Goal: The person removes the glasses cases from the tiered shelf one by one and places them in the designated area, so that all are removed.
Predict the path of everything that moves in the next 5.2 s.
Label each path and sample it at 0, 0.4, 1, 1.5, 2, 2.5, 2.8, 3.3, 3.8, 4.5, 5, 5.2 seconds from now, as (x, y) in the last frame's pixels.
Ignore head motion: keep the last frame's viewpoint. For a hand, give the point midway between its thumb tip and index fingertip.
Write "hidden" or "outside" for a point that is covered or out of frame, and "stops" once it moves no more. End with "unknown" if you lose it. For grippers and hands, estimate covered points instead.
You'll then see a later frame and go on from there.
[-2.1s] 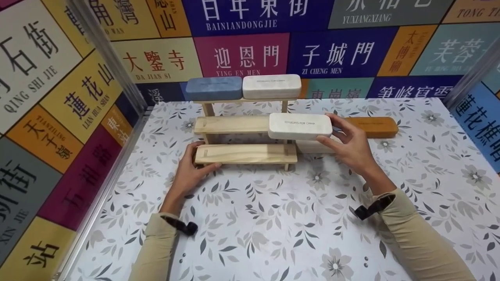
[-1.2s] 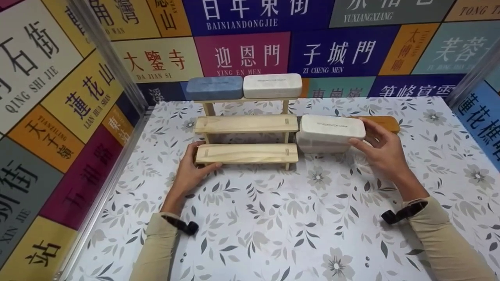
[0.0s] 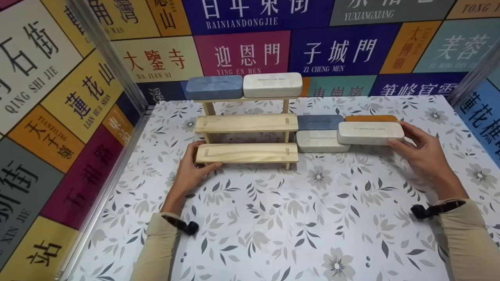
white glasses case: (370, 133) (378, 136) (384, 143) (382, 142) (381, 143) stops
right hand: (399, 129) (407, 131) (410, 137) (406, 136) (404, 131) (380, 121) (358, 118) (323, 110) (305, 96) (299, 80) (299, 83) (300, 86)

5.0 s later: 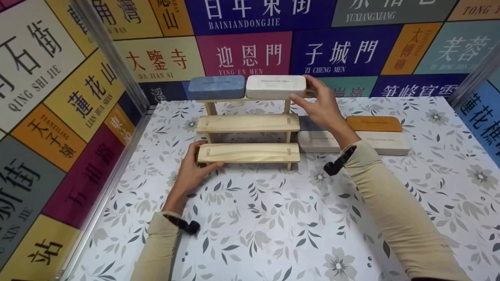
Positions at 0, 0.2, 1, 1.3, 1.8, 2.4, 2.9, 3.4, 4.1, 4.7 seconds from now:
white glasses case: (276, 87) (279, 88) (295, 101) (301, 109) (317, 121) (331, 127) (334, 138) (334, 147) (330, 155) (330, 160)
right hand: (301, 83) (302, 86) (322, 101) (328, 108) (342, 121) (357, 127) (359, 138) (360, 145) (355, 151) (354, 157)

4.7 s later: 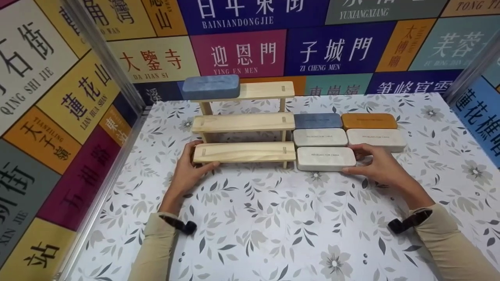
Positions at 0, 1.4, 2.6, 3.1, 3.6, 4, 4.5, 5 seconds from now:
white glasses case: (326, 158) (325, 157) (340, 154) stops
right hand: (350, 154) (348, 147) (271, 113) (255, 100) (249, 88) (243, 86) (235, 84) (234, 81)

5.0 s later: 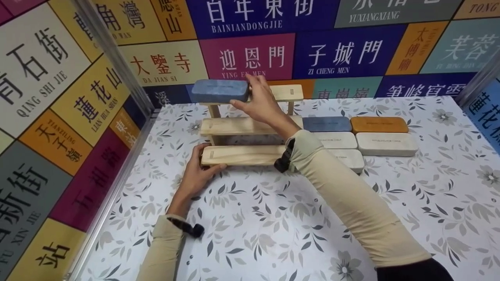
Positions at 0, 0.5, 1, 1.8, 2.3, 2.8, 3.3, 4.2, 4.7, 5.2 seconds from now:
blue glasses case: (220, 91) (223, 92) (235, 95) (263, 101) (283, 109) (305, 118) (325, 125) (356, 137) (368, 144) (383, 148)
right hand: (243, 85) (244, 92) (257, 93) (288, 98) (311, 107) (333, 115) (354, 122) (386, 133) (400, 138) (414, 141)

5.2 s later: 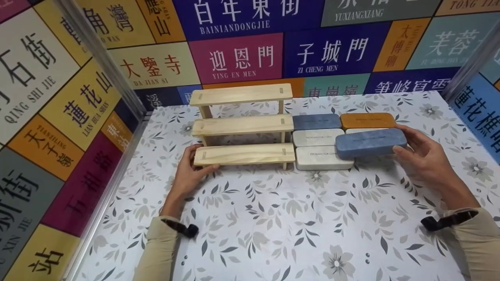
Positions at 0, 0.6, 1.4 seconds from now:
blue glasses case: (371, 143) (386, 146) (386, 157)
right hand: (401, 135) (418, 140) (415, 151)

